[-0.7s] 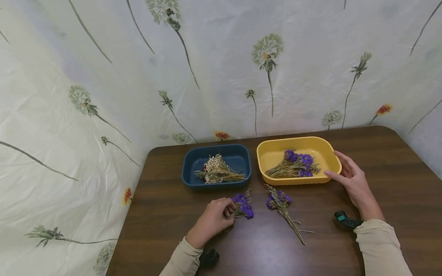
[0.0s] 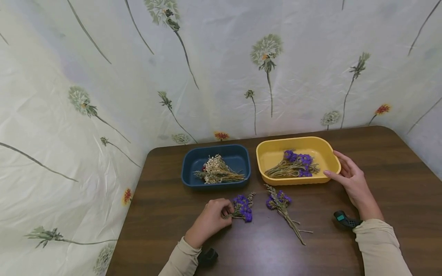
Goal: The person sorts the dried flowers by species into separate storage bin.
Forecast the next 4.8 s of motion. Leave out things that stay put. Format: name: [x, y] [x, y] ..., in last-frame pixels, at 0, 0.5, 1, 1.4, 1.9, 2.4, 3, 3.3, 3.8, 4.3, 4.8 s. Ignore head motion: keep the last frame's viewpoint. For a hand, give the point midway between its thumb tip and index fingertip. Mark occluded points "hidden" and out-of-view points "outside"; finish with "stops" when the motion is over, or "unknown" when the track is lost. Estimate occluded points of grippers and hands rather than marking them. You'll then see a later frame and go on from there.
purple dried flower sprig: [240, 209] [243, 207] [253, 198] [265, 182] [278, 158] [288, 150] [296, 146] [296, 151] stops
left hand: [239, 213] [240, 209] [249, 201] [260, 187] [272, 165] [282, 156] [290, 151] [289, 153] [290, 155] [292, 157] [294, 176]

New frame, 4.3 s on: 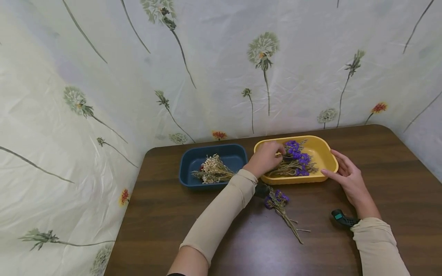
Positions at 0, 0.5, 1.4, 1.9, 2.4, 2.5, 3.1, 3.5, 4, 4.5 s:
purple dried flower sprig: [279, 206] [279, 206] [279, 202] [279, 206] [278, 207] [276, 206] [272, 201] [273, 202] [274, 201] [283, 190]
left hand: [289, 155] [292, 174] [293, 224] [273, 218] [269, 209] [268, 208] [272, 205] [270, 205] [271, 204] [276, 192]

